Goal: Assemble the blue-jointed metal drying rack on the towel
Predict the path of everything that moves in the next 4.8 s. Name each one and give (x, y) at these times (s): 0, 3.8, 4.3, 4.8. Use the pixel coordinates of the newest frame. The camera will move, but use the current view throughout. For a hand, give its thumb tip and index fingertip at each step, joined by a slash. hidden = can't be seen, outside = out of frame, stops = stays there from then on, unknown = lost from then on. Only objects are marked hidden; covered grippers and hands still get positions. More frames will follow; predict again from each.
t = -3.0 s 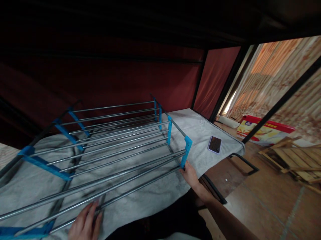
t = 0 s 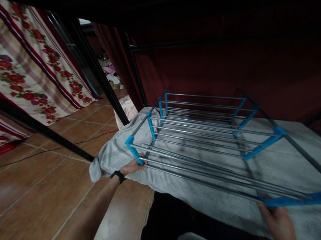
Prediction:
metal drying rack with blue joints: (197, 139) (202, 132) (206, 132) (205, 132)

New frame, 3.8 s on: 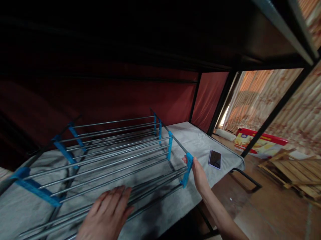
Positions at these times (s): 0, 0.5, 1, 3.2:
metal drying rack with blue joints: (120, 162) (120, 161) (118, 163) (121, 171)
right hand: (195, 157)/(185, 159) (193, 156)/(184, 161) (193, 157)/(186, 160) (166, 218)/(158, 215)

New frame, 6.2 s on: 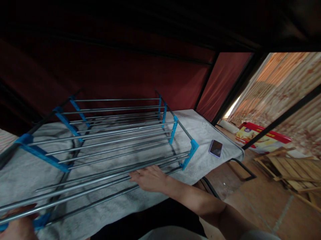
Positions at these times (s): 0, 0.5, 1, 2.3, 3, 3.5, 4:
right hand: (130, 182)/(131, 178) (133, 184)/(133, 178) (205, 144)/(200, 142) (197, 138)/(187, 143) (197, 139)/(188, 145) stops

